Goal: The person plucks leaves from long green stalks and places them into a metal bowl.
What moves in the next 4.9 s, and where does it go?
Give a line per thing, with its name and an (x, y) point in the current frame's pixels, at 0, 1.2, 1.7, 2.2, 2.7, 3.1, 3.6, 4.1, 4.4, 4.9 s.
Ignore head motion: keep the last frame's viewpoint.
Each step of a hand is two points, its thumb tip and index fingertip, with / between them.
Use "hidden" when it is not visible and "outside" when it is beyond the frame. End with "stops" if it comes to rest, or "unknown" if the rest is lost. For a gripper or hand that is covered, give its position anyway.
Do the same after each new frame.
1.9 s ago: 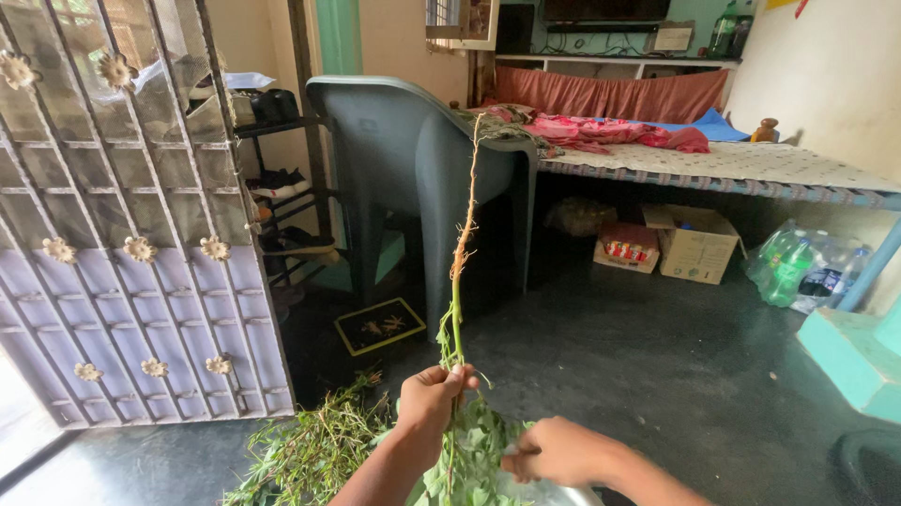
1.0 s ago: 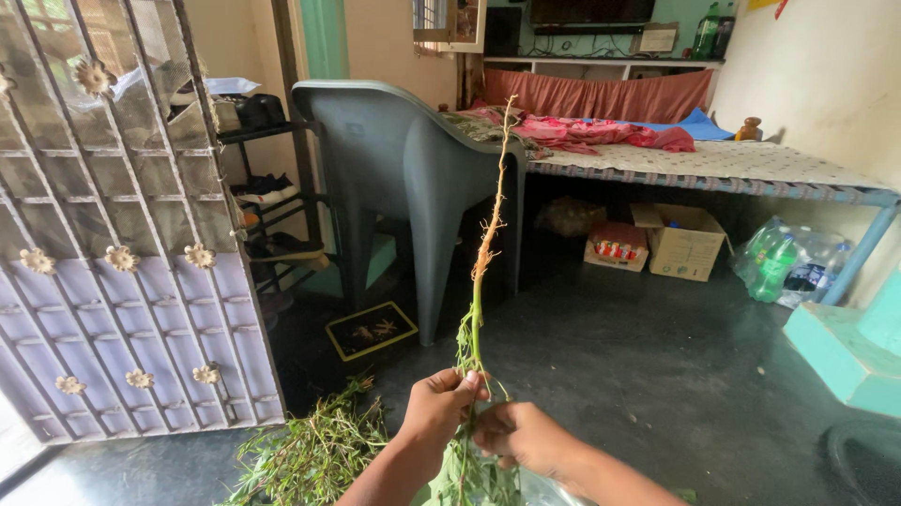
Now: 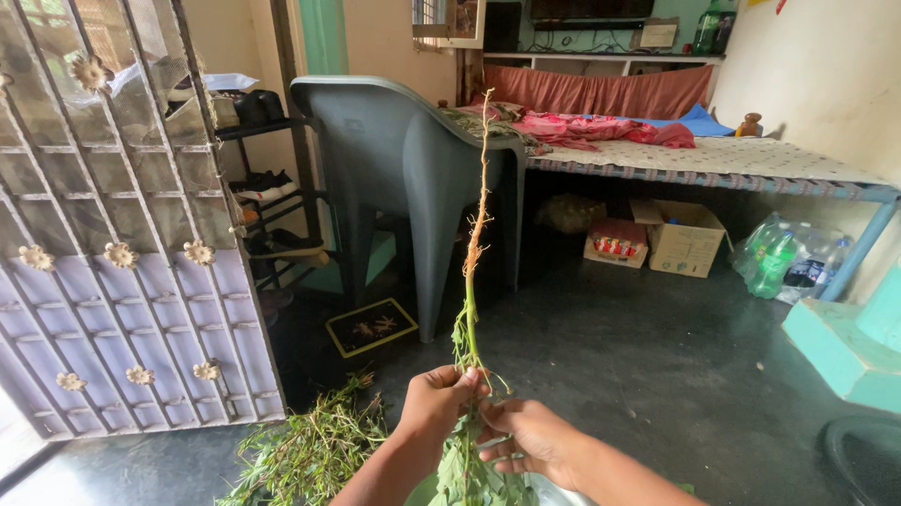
leafy green stalk with root: (470, 329) (463, 346) (422, 348) (448, 338) (465, 345) (456, 339) (461, 343) (426, 346) (436, 348) (423, 350)
left hand: (475, 370)/(485, 378) (482, 412)/(472, 405) (461, 396)/(451, 392) (465, 395)/(456, 393) (465, 399)/(460, 389) (486, 409)/(478, 402) (481, 404)/(478, 403) (471, 395)/(471, 401) (476, 402)/(480, 406) (476, 396)/(481, 401)
right hand: (483, 403)/(481, 424) (484, 419)/(486, 419) (498, 465)/(492, 466) (497, 420)/(500, 418) (499, 427)/(497, 428) (490, 406)/(492, 415) (486, 454)/(494, 414) (500, 422)/(501, 409) (483, 435)/(489, 406) (490, 405)/(490, 402)

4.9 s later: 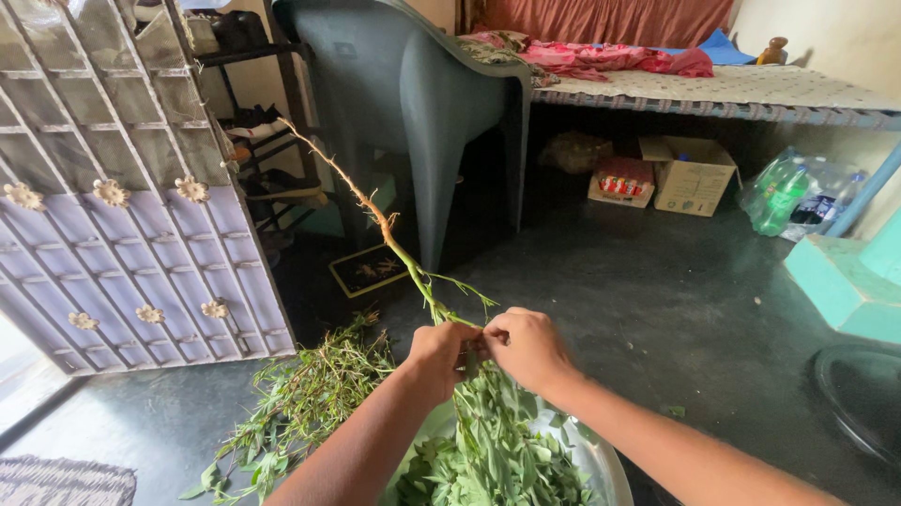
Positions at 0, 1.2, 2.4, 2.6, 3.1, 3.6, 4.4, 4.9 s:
leafy green stalk with root: (420, 284) (417, 268) (470, 279) (484, 282) (499, 272) (495, 277) (485, 265) (490, 262)
left hand: (474, 328)/(478, 333) (453, 315)/(458, 315) (493, 320)/(482, 333) (486, 334)/(488, 340) (486, 327)/(482, 326) (478, 331)/(474, 330) (480, 326)/(473, 328) (472, 328)/(464, 323)
right hand: (487, 336)/(487, 333) (490, 380)/(498, 384) (492, 339)/(489, 343) (488, 352)/(491, 357) (487, 338)/(482, 347) (506, 384)/(508, 385) (475, 365)/(482, 366) (487, 374)/(473, 373)

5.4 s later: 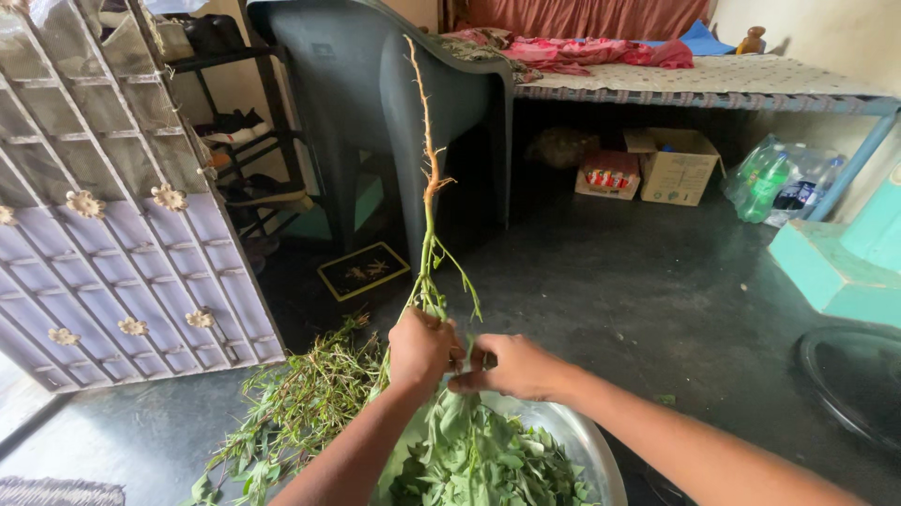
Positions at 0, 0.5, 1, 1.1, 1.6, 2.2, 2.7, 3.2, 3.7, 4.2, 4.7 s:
leafy green stalk with root: (425, 267) (427, 276) (406, 264) (403, 261) (448, 252) (402, 261) (460, 259) (473, 266) (467, 251) (473, 247) (458, 249)
left hand: (452, 318)/(444, 328) (471, 323)/(476, 348) (469, 313)/(478, 333) (464, 308)/(477, 323) (462, 306)/(472, 332) (450, 303)/(461, 322) (476, 329)/(486, 345) (475, 332)/(486, 344) (470, 325)/(475, 342) (460, 331)/(468, 337) (449, 318)/(457, 333)
right hand: (458, 388)/(482, 374) (470, 349)/(467, 356) (480, 338)/(481, 359) (484, 337)/(482, 356) (475, 359)/(490, 374) (498, 375)/(515, 382) (486, 371)/(475, 369) (481, 377)/(468, 367) (473, 370)/(465, 367) (473, 368)/(482, 336) (494, 382)/(488, 383)

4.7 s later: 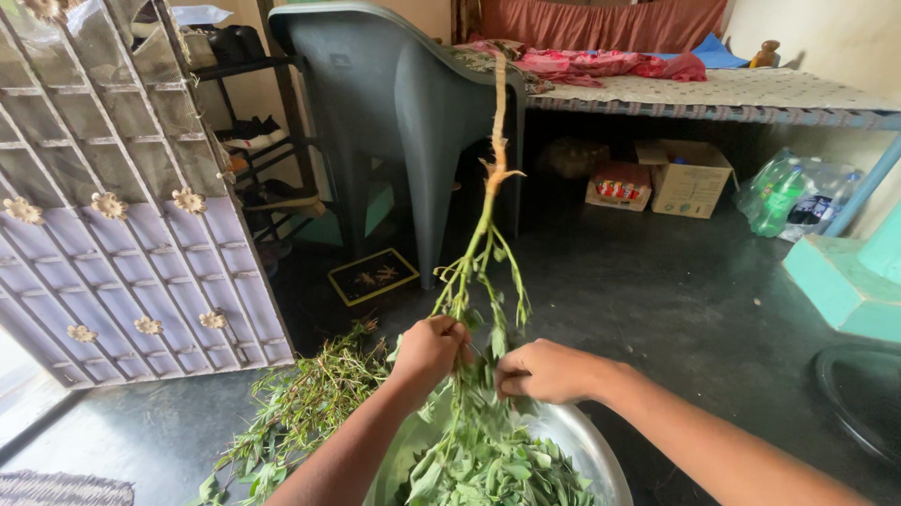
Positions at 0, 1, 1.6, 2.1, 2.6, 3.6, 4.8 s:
leafy green stalk with root: (470, 259) (429, 256) (381, 281) (375, 312) (395, 251) (477, 340) (526, 383)
left hand: (460, 327)/(467, 342) (465, 311)/(474, 329) (451, 315)/(455, 322) (443, 305)/(465, 316) (447, 301)/(451, 307) (489, 325)/(490, 337) (465, 311)/(483, 320)
right hand: (504, 391)/(498, 393) (484, 383)/(481, 384) (487, 385)/(486, 381) (471, 369)/(472, 375) (489, 433)/(482, 439) (500, 347)/(491, 351) (504, 363)/(489, 367)

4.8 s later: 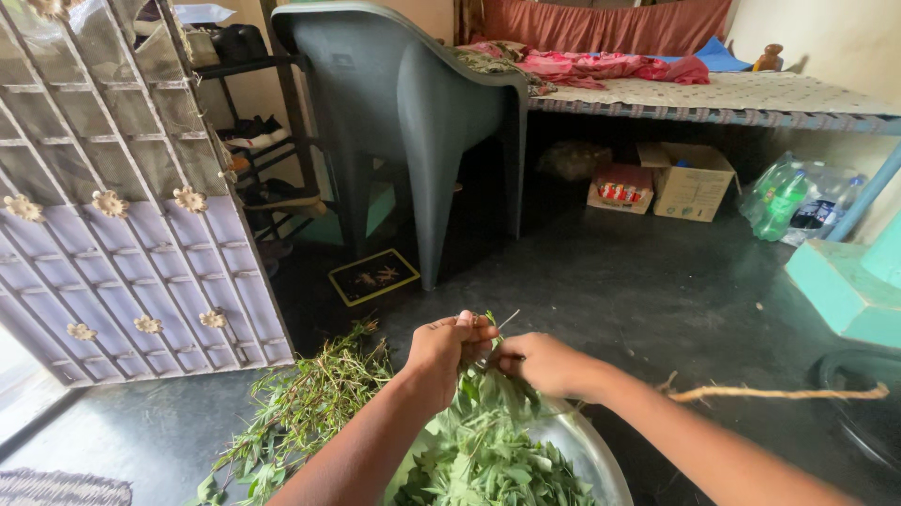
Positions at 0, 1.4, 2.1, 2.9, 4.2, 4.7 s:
leafy green stalk with root: (528, 387) (552, 342) (513, 335) (482, 274) (514, 280) (476, 292)
left hand: (467, 313)/(484, 322) (482, 319)/(493, 333) (458, 301)/(474, 300) (459, 296)/(477, 293) (413, 301)/(402, 283) (479, 333)/(482, 354)
right hand: (505, 366)/(490, 370) (502, 379)/(503, 384) (474, 385)/(463, 383) (547, 398)/(553, 411) (520, 320)/(512, 309) (491, 346)/(478, 324)

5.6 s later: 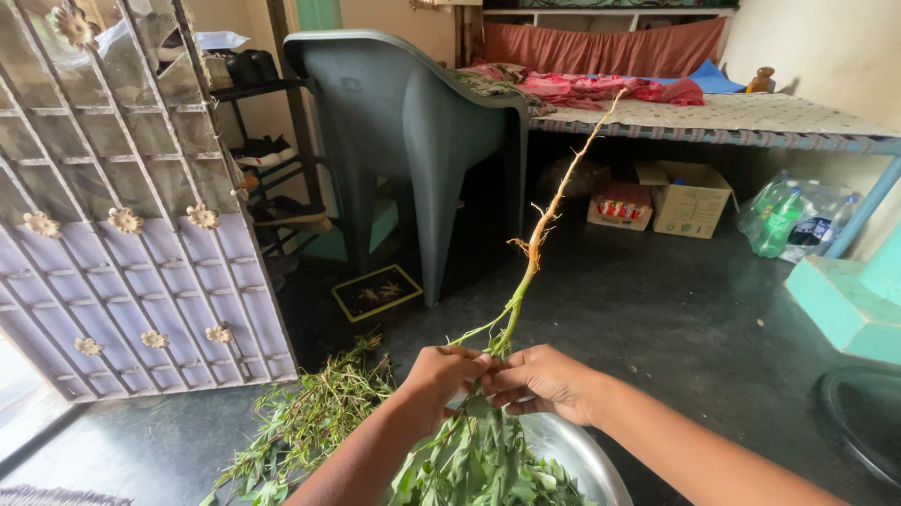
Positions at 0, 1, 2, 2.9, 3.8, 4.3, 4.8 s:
leafy green stalk with root: (511, 318) (495, 315) (499, 313) (472, 314) (482, 319) (468, 313) (464, 311)
left hand: (485, 359)/(492, 364) (484, 363)/(482, 366) (490, 360)/(485, 360) (472, 354)/(471, 359) (470, 378)/(469, 365) (459, 373)/(464, 361) (463, 367)/(463, 356)
right hand: (487, 379)/(489, 385) (492, 376)/(492, 383) (477, 404)/(472, 405) (503, 439)/(507, 437) (462, 419)/(481, 400) (461, 399)/(471, 389) (478, 381)/(473, 385)

